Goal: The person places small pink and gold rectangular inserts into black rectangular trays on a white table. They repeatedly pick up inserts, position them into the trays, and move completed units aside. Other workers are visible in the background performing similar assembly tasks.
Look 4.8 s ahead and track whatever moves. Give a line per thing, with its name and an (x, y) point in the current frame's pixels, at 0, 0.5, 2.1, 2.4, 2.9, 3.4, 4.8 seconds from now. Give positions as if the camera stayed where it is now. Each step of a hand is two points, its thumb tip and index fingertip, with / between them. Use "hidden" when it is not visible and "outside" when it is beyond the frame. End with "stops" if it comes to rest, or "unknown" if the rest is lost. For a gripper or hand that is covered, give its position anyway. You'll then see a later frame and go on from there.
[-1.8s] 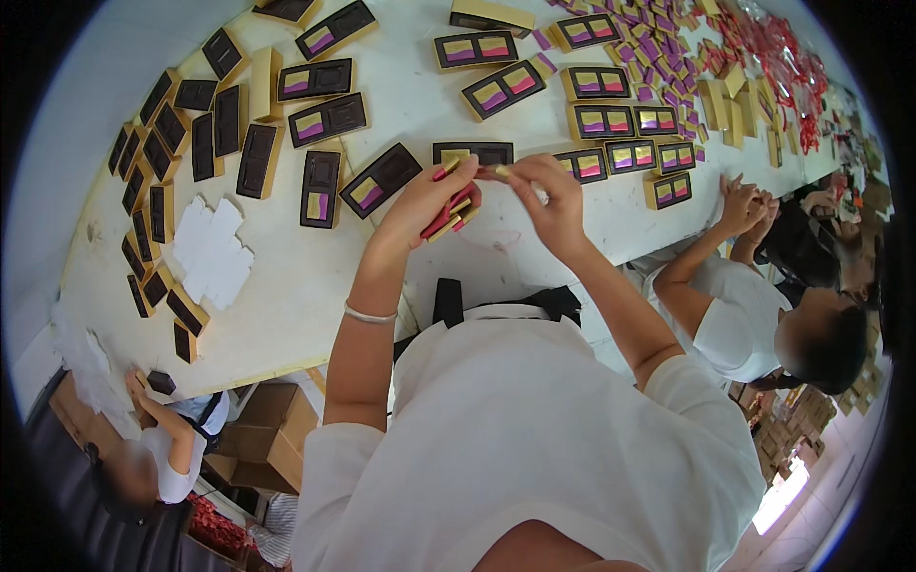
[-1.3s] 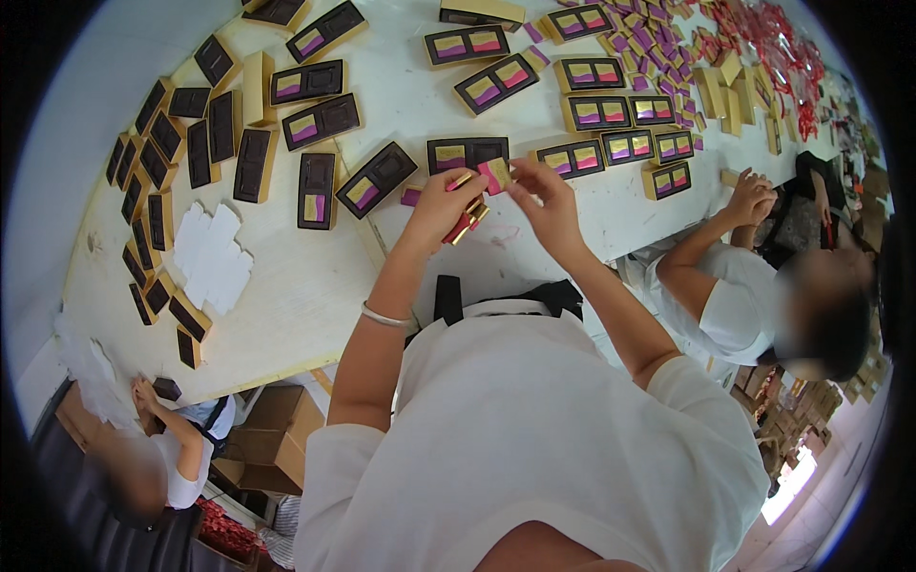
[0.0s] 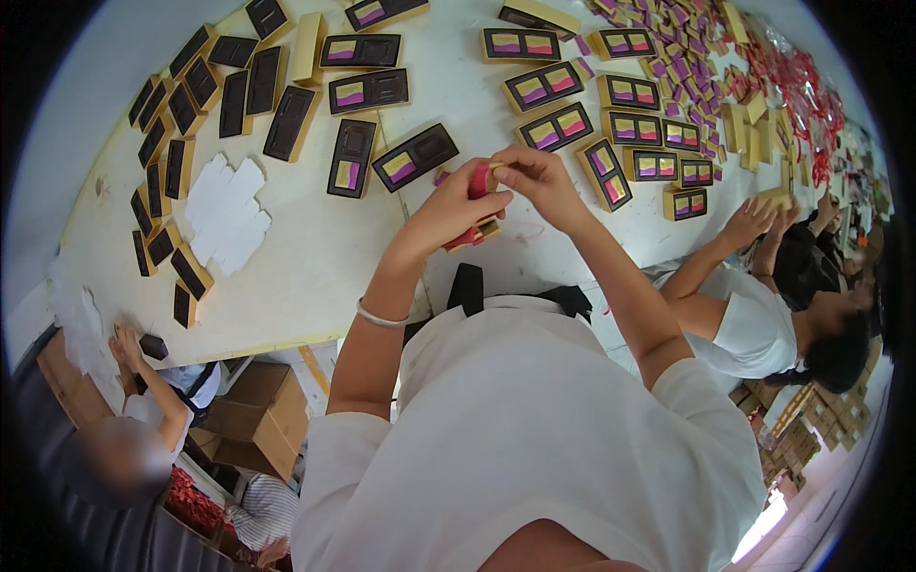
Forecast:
bunch of pink and gold inserts: (475, 226) (434, 232) (404, 213) (380, 233) hidden hidden (390, 197)
black tray in gold box: (351, 157) (351, 157) (351, 157) (351, 157) (396, 174) (415, 156) (414, 150)
pink and gold insert: (482, 179) (442, 181) (522, 84) stops
pink and gold insert: hidden hidden (423, 182) (394, 183) (405, 168) (426, 149) (432, 144)
left hand: (509, 194)/(505, 183) (438, 189)/(450, 201) (402, 166)/(421, 170) (389, 178)/(392, 177) (384, 209)/(369, 169) (395, 188)/(391, 141) (368, 164)/(402, 163)
right hand: (497, 176)/(488, 167) (450, 200)/(443, 166) (442, 176)/(434, 158) (420, 185)/(400, 166) (428, 178)/(415, 168) (438, 151)/(433, 143) (392, 231)/(380, 172)

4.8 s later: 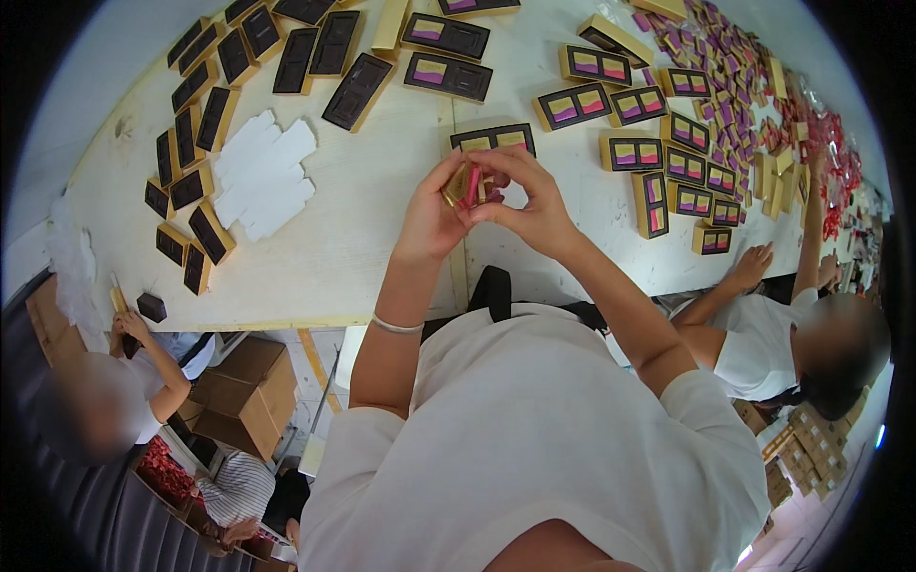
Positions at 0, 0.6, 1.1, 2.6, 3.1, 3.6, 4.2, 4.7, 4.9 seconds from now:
bunch of pink and gold inserts: (467, 186) (437, 146) (429, 132) (412, 118) (405, 114) (397, 110) (397, 89) (434, 107) (446, 117)
black tray in gold box: (448, 76) (448, 76) (448, 76) (449, 102) (499, 102) (503, 90) stops
black tray in gold box: (445, 34) (445, 34) (445, 34) (445, 34) (445, 34) (437, 58) (454, 70) stops
pink and gold insert: (474, 184) (468, 129) (478, 111) (468, 98) (515, 99) (519, 97) stops
left hand: (450, 147)/(485, 154) (468, 138)/(467, 127) (462, 120)/(462, 112) (430, 112)/(419, 106) (474, 108)/(464, 101) (420, 103)/(391, 77) (427, 85)/(402, 83) (417, 74)/(442, 79) (434, 83)/(450, 84)
right hand: (471, 220)/(470, 158) (485, 151)/(484, 106) (500, 108)/(487, 96) (471, 102)/(471, 91) (521, 97)/(520, 90) (505, 84)/(504, 58) (469, 28)/(483, 61) (462, 121)/(459, 90) (469, 124)/(468, 94)

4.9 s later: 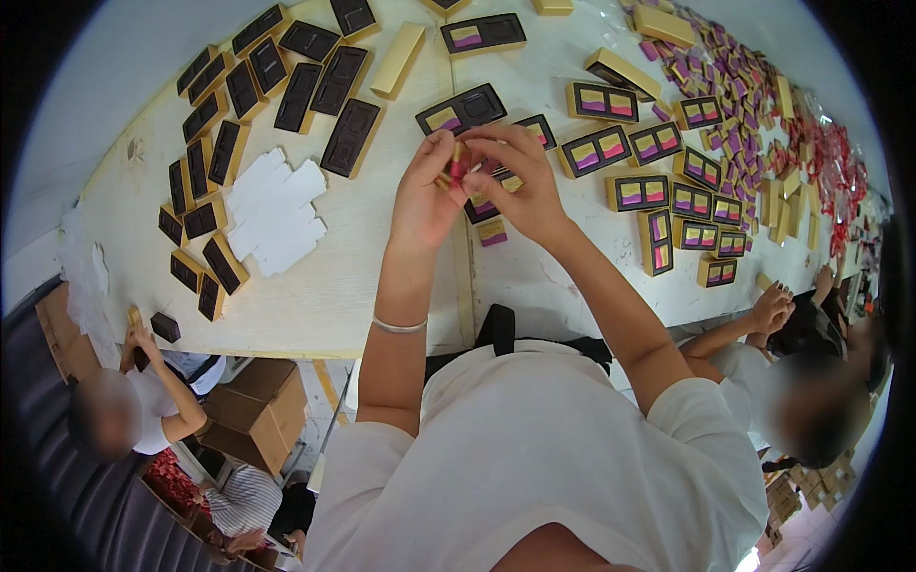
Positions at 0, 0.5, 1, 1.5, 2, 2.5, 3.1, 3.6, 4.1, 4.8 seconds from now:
bunch of pink and gold inserts: (452, 169) (441, 162) (430, 144) (421, 128) (440, 125) hidden hidden (415, 124) hidden hidden
black tray in gold box: (490, 197) (490, 197) (490, 197) (490, 197) (490, 197) (490, 197) (490, 197) (490, 197) (490, 197) (581, 211)
black tray in gold box: (524, 137) (524, 137) (524, 137) (524, 137) (524, 137) (524, 137) (524, 137) (524, 137) (524, 137) (573, 170)
black tray in gold box: (461, 112) (461, 112) (458, 114) (474, 107) (463, 99) (463, 99) (463, 99) (463, 99) (463, 99) (563, 131)
black tray in gold box: (482, 33) (482, 33) (482, 33) (482, 33) (482, 33) (482, 33) (482, 33) (481, 35) (476, 33) (567, 79)
pink and gold insert: (517, 187) (517, 187) (517, 187) (517, 187) (517, 187) (517, 187) (517, 187) (517, 187) (517, 187) (598, 210)
pink and gold insert: (531, 136) (531, 136) (531, 136) (531, 136) (531, 136) (531, 136) (531, 136) (531, 136) (531, 136) (584, 171)
pink and gold insert: (459, 159) (492, 151) (476, 115) (475, 108) hidden hidden hidden (476, 108) (476, 108) (577, 132)
pink and gold insert: hidden hidden hidden hidden (475, 113) (477, 103) (478, 105) (498, 32) (492, 30) (561, 62)
pink and gold insert: hidden hidden hidden hidden hidden hidden hidden hidden (426, 180) (445, 157)
left hand: (440, 134)/(456, 134) (472, 144)/(473, 151) (440, 132)/(420, 110) (410, 104)/(429, 96) (466, 117)/(459, 107) (467, 127)/(474, 115) (464, 95)/(466, 91) (432, 110)/(417, 93) (436, 161)/(423, 143) (542, 163)/(542, 146)
right hand: (474, 176)/(473, 146) (498, 153)/(494, 134) (481, 128)/(474, 118) (478, 105)/(476, 94) (491, 123)/(483, 117) (482, 138)/(478, 95) (494, 123)/(476, 98) (510, 43)/(498, 34) (499, 32)/(488, 28) (569, 104)/(563, 76)

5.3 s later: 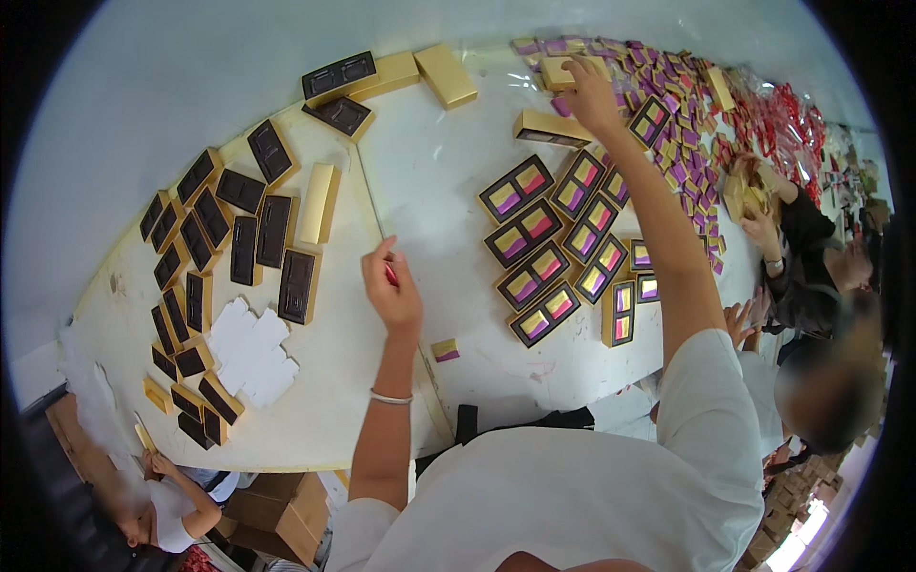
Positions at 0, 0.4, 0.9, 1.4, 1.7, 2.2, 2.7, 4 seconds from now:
black tray in gold box: (574, 71) (587, 59) (383, 225) (394, 232) (390, 288) (384, 349) (369, 374) (369, 374)
black tray in gold box: (445, 76) (445, 76) (445, 76) (383, 111) (391, 195) (412, 260) (413, 270) (393, 298)
black tray in gold box: (384, 74) (384, 74) (384, 74) (384, 74) (384, 74) (384, 74) (384, 74) (385, 157)
black tray in gold box: (318, 203) (318, 203) (318, 203) (318, 203) (318, 203) (318, 203) (318, 203) (333, 265)
pink and gold insert: (391, 273) (389, 254) hidden hidden hidden hidden hidden hidden
left hand: (399, 252)/(397, 239) (393, 237)/(393, 228) (398, 247)/(365, 232) (391, 262)/(387, 239) (386, 284)/(378, 275) (399, 336)/(380, 316) (428, 284)/(402, 245) (399, 259)/(360, 211)
right hand: (567, 87)/(565, 62) (582, 70)/(585, 52) (389, 229)/(403, 221) (394, 149)/(381, 112) (405, 236)/(388, 197) (443, 241)/(428, 242) (362, 151)/(342, 124) (403, 122)/(406, 139)

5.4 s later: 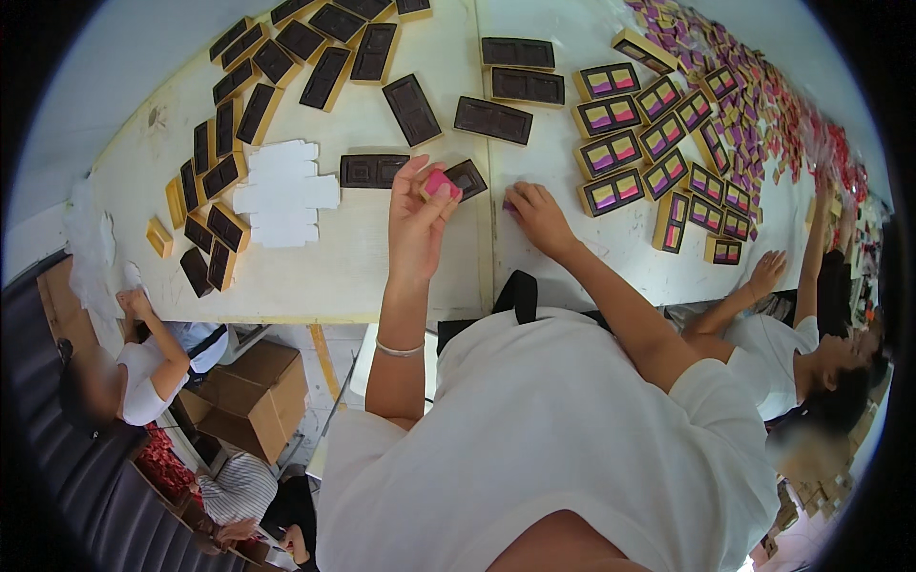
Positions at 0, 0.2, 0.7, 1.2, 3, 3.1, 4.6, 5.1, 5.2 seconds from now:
black tray in gold box: (492, 119) (492, 119) (492, 119) (492, 119) (492, 119) (492, 119) (492, 119) (498, 134) (502, 140)
purple and gold insert: (510, 202) (517, 186) (522, 179) (523, 128) (507, 41) (507, 41) (495, 60) (514, 54) (519, 49)
pink and gold insert: (441, 184) (461, 201) hidden hidden (502, 79) (507, 78) (523, 60) (547, 53) (552, 52)
left hand: (442, 187)/(428, 158) (459, 193)/(457, 167) (501, 194)/(514, 186) (510, 145)/(504, 118) (482, 78)/(473, 69) (490, 76)/(483, 67) (528, 111)/(512, 68) (525, 151)/(512, 110) (529, 158)/(516, 117)
right hand: (515, 211)/(509, 193) (528, 180)/(520, 176) (546, 177)/(532, 157) (531, 161)/(523, 133) (511, 98)/(503, 87) (514, 98)/(508, 86) (518, 74)/(526, 55) (534, 70)/(536, 50) (531, 75)/(530, 50)

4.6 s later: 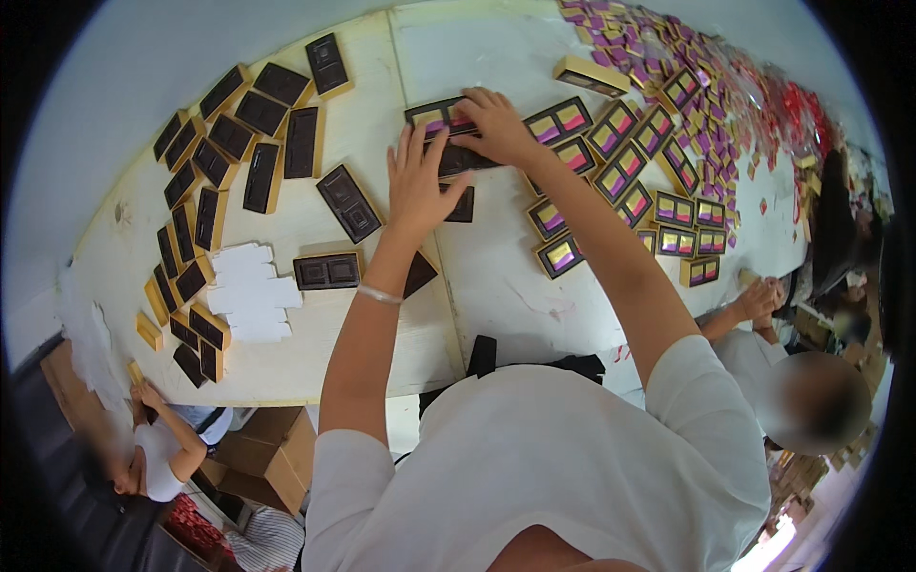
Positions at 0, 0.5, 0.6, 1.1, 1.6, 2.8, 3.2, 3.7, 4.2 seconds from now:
black tray in gold box: (411, 276) (411, 276) (411, 276) (411, 276) (393, 302) (413, 308) stops
black tray in gold box: (451, 203) (439, 217) (444, 222) (462, 241) (427, 220) (400, 189) stops
black tray in gold box: (444, 117) (460, 116) (463, 110) (494, 94) stops
black tray in gold box: (349, 203) (349, 203) (349, 203) (349, 203) (324, 225) (420, 228) stops
black tray in gold box: (326, 270) (326, 270) (326, 270) (326, 270) (333, 300) (450, 265) stops
black tray in gold box: (328, 64) (328, 64) (328, 64) (328, 64) (328, 64) (328, 64) (334, 58) (401, 87) (400, 95)
black tray in gold box: (302, 142) (302, 142) (302, 142) (302, 142) (302, 142) (302, 142) (328, 156) (325, 176) (341, 234)
purple and gold insert: (428, 122) (446, 113) (450, 106) (480, 100) stops
pink and gold insert: (458, 114) (481, 102) (486, 100) (512, 88) stops
left hand: (469, 177)/(444, 132) (473, 219)/(452, 178) (478, 225)/(458, 184) (430, 237)/(391, 206) (375, 246)/(353, 222) (378, 193)/(352, 166) (340, 194)/(339, 167) (342, 192)/(332, 188) (308, 191)/(283, 176)
right hand: (455, 131)/(461, 108) (471, 125)/(469, 101) (469, 131)/(463, 103) (479, 184)/(474, 142) (401, 263)/(391, 223) (380, 150)/(375, 110) (351, 80)/(355, 59) (397, 136)/(406, 103) (318, 127)/(313, 91)

